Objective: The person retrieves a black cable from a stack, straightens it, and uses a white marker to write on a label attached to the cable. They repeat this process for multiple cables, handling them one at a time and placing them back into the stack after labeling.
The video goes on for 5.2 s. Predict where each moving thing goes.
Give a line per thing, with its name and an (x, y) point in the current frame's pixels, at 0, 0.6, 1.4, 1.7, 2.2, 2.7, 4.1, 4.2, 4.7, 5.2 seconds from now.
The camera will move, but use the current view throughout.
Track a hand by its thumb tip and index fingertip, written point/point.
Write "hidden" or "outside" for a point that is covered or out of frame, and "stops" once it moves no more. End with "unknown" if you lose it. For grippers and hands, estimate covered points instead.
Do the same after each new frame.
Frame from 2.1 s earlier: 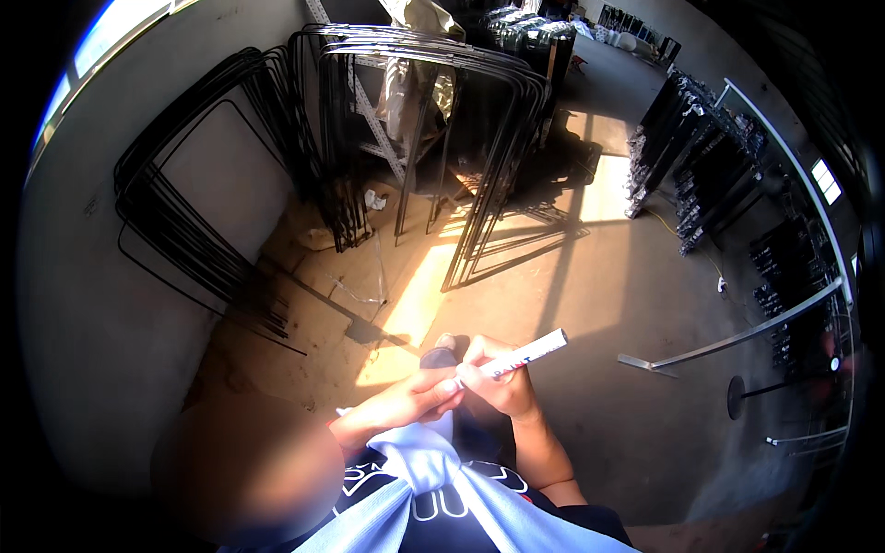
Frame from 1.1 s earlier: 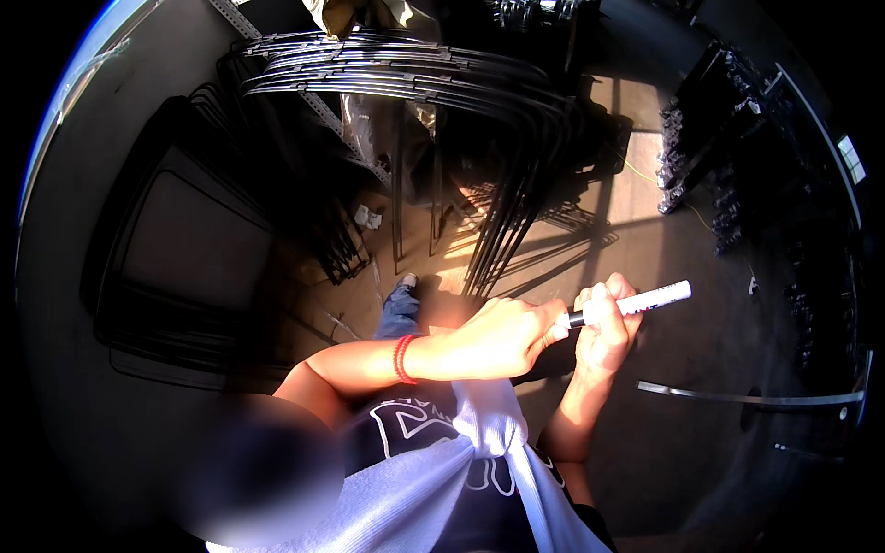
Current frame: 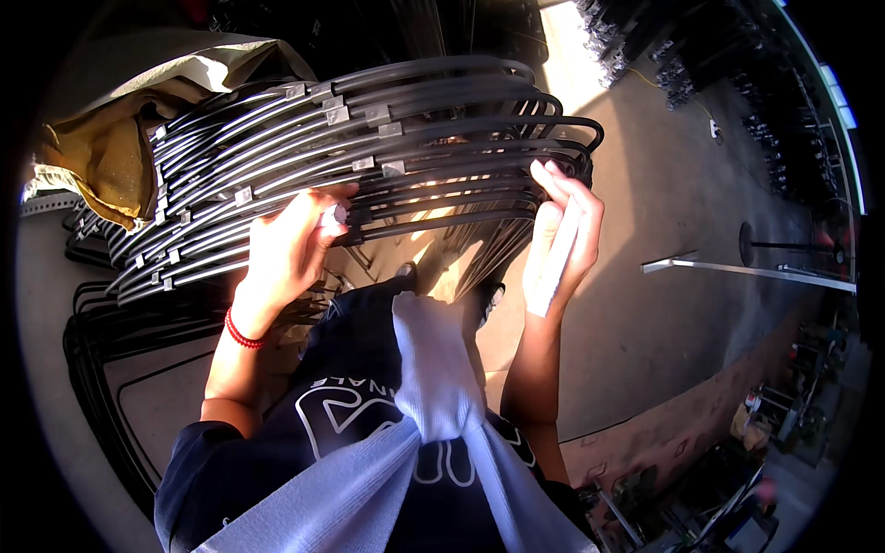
white paint marker: (561, 246) (518, 192) (523, 190) (523, 190) (493, 260) (485, 331) (548, 254) (548, 258) (527, 290) (511, 282)
white marker cap: (335, 217) (328, 237) (340, 216) (339, 220) (329, 213) (321, 204) (428, 285) (416, 261) (397, 257) (397, 259)
left hand: (342, 218)/(341, 205) (341, 235)/(332, 224) (338, 232)/(338, 222) (332, 234)/(336, 229) (326, 217)/(335, 226) (324, 215)/(332, 218) (419, 289)/(422, 278) (412, 262)/(411, 252) (403, 250)/(408, 237) (405, 256)/(407, 237)
right hand: (546, 204)/(559, 179) (499, 155)/(527, 134) (516, 153)/(534, 136) (517, 156)/(534, 137) (492, 222)/(516, 202) (480, 289)/(501, 264) (517, 224)/(526, 207) (510, 229)/(527, 211) (489, 245)/(509, 242) (473, 241)/(496, 237)

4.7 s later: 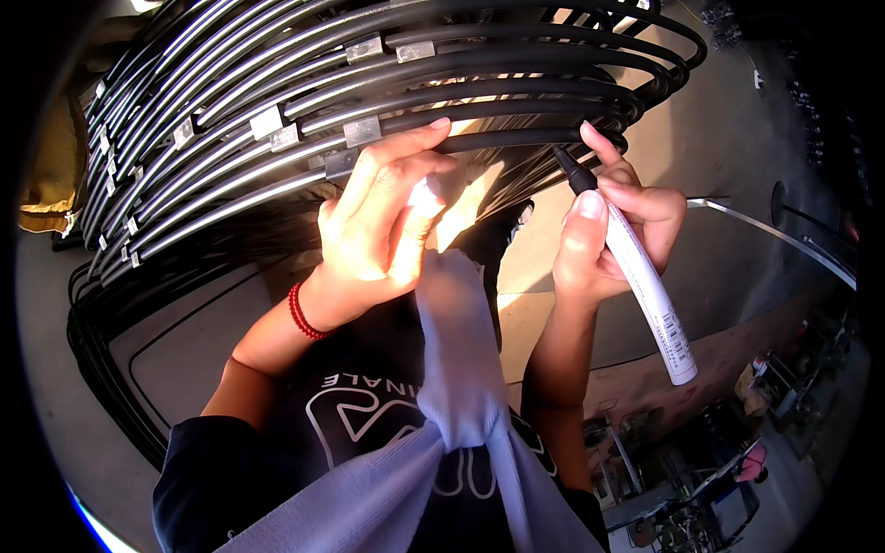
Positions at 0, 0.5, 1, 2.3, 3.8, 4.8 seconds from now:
white paint marker: (637, 267) (621, 257) (615, 258) (573, 266) (620, 260) (535, 284)
left hand: (436, 181)/(444, 161) (440, 190)/(443, 161) (451, 207)/(435, 158) (444, 196)/(444, 163) stops
right hand: (585, 185)/(612, 183) (561, 177)/(597, 173) (548, 173)/(588, 175) (501, 173)/(535, 175) (546, 157)/(579, 170) (455, 188)/(500, 182)

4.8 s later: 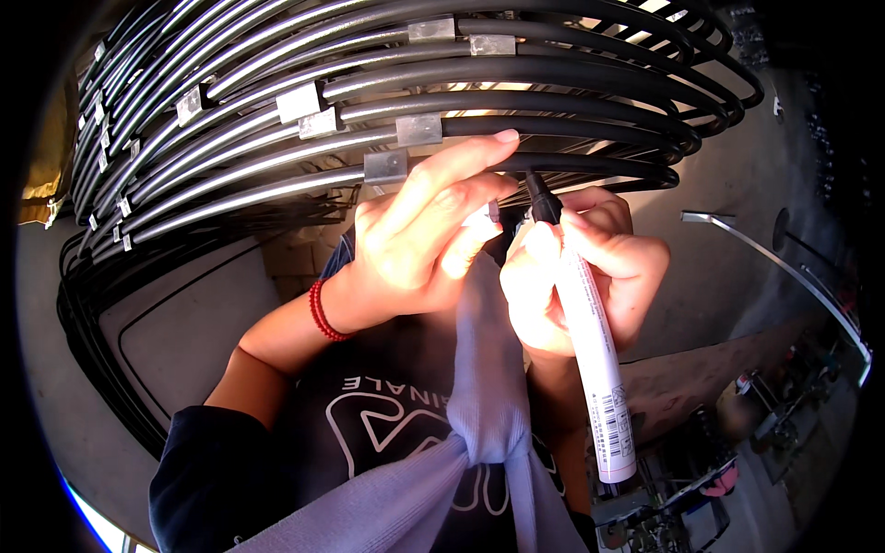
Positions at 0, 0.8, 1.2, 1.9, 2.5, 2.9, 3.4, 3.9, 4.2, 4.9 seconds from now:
white paint marker: (592, 329) (621, 341) (640, 335) (682, 309) (682, 311) (678, 309) (660, 315) (623, 316) (622, 315) (679, 309)
left hand: (495, 207)/(497, 178) (494, 209)/(495, 180) (486, 204)/(496, 179) (479, 203)/(494, 175) stops
right hand: (518, 212)/(569, 214) (560, 231)/(604, 237) (578, 220)/(629, 225) (631, 200)/(656, 211) (627, 201)/(651, 212) (617, 195)/(642, 207) (595, 197)/(625, 209) (551, 196)/(584, 207) (548, 194)/(586, 202) (613, 197)/(638, 211)

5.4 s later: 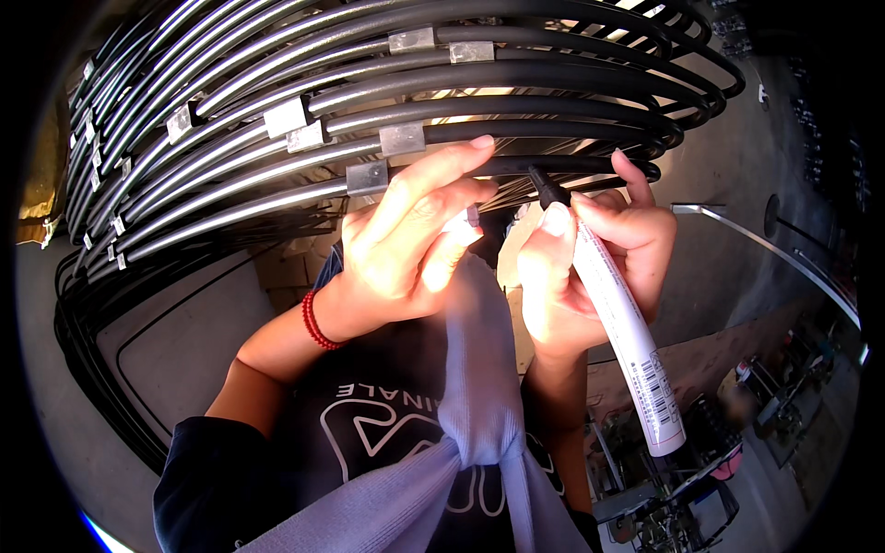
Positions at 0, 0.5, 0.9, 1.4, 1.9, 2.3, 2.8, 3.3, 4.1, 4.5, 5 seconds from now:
white paint marker: (619, 308) (668, 299) (723, 310) (708, 311) (604, 338) (423, 305) (307, 253) (265, 204) (296, 313) (278, 359) (156, 396)
white marker cap: (466, 218) (464, 217) (461, 215) (487, 217) (344, 270) (238, 265) (195, 299) (264, 394) (164, 329) (127, 295) hidden
black U-shaped tube frame: (221, 218) (221, 218) (221, 218) (221, 218) (221, 218) (221, 218) (221, 218) (221, 218) (235, 232) (161, 325) (116, 333)
left hand: (465, 210)/(474, 184) (460, 210)/(475, 183) (463, 205)/(479, 183) (488, 221)/(493, 197) (345, 272)/(344, 241) (242, 270)/(232, 247) (197, 295)/(177, 284) (264, 395)/(243, 374) (133, 307)/(139, 296) (123, 299)/(122, 285) (102, 284)/(113, 265)
right hand: (542, 197)/(576, 203) (597, 189)/(629, 204) (717, 247)/(713, 252) (702, 256)/(692, 254) (540, 249)/(564, 239) (331, 231)/(363, 211) (232, 188)/(224, 185) (204, 180)/(201, 165) (224, 239)/(236, 232) (220, 258)/(242, 261) (127, 332)/(128, 321)

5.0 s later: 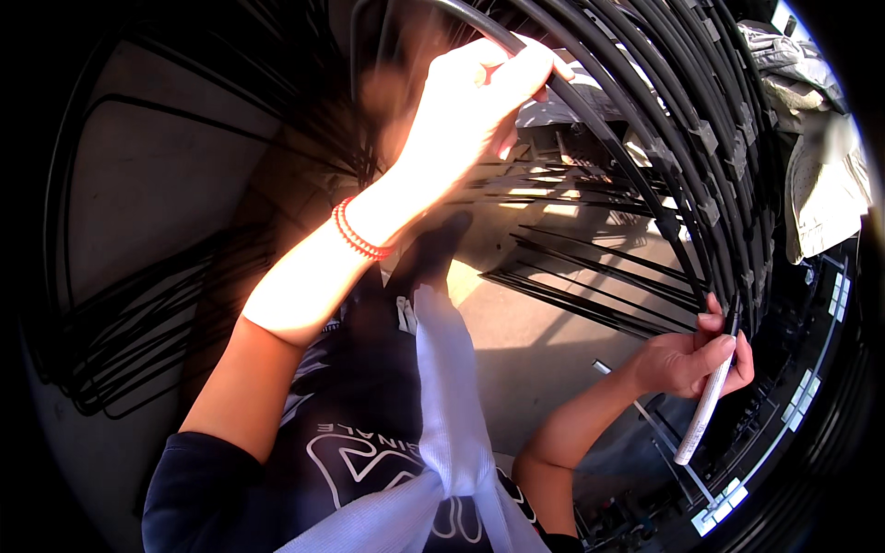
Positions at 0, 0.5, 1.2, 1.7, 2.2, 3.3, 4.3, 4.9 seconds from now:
white paint marker: (714, 387) (607, 241) (607, 234) (602, 229) (593, 221) (691, 245) (684, 292) (663, 423)
black U-shaped tube frame: (697, 288) (680, 242) (682, 238) (684, 238) (682, 235) (655, 366) (656, 393) (627, 421)
left hand: (543, 57)/(556, 78) (541, 42)/(558, 66) (546, 35)/(562, 64) (552, 41)/(556, 75) (545, 36)/(561, 67) (438, 179)/(470, 191) (399, 229)/(429, 223) (337, 284)/(386, 268)
right hand: (727, 333)/(733, 332) (576, 155)/(619, 166) (582, 142)/(623, 151) (578, 135)/(619, 144) (571, 125)/(605, 133) (633, 207)/(634, 249) (644, 278)/(636, 297) (666, 429)/(651, 383)

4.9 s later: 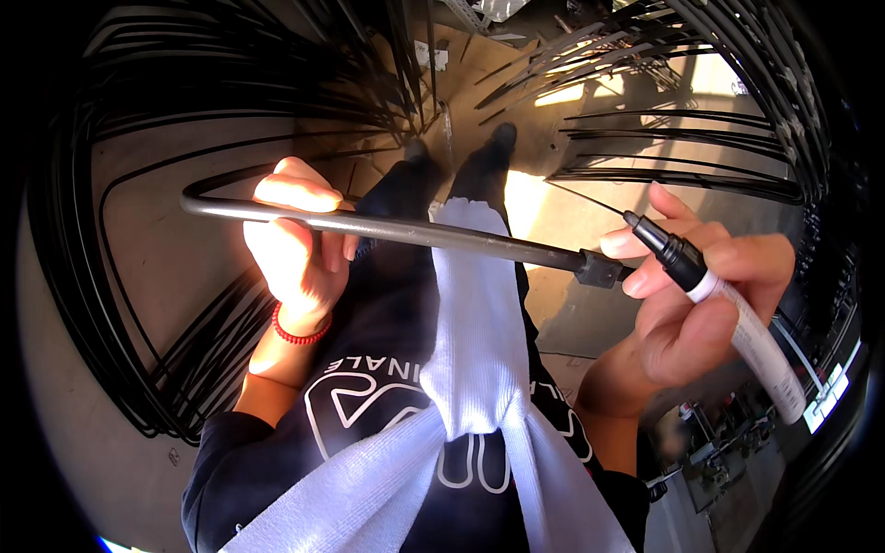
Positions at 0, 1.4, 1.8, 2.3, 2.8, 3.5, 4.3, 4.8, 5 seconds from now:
white paint marker: (727, 301) (666, 235) (637, 220) (642, 213) (762, 258) (719, 293) (713, 396) (689, 394) (690, 392)
black U-shaped tube frame: (691, 301) (670, 304) (662, 303) (670, 299) (732, 319) (701, 332) (697, 326) (680, 325) (675, 319)
left hand: (262, 237)/(325, 202) (277, 273)/(331, 235) (274, 278)/(327, 239) (279, 270)/(323, 239) (275, 272)/(321, 236) (253, 277)/(295, 244) (235, 290)/(266, 259) (233, 281)/(262, 244) (217, 268)/(248, 233)
right hand: (729, 312)/(699, 237) (589, 226)/(594, 231) (539, 226)/(568, 234) (543, 213)/(577, 227) (775, 238)/(749, 237) (679, 280)/(659, 276) (738, 365)/(740, 354) (685, 360)/(713, 352) (671, 359)/(705, 355)

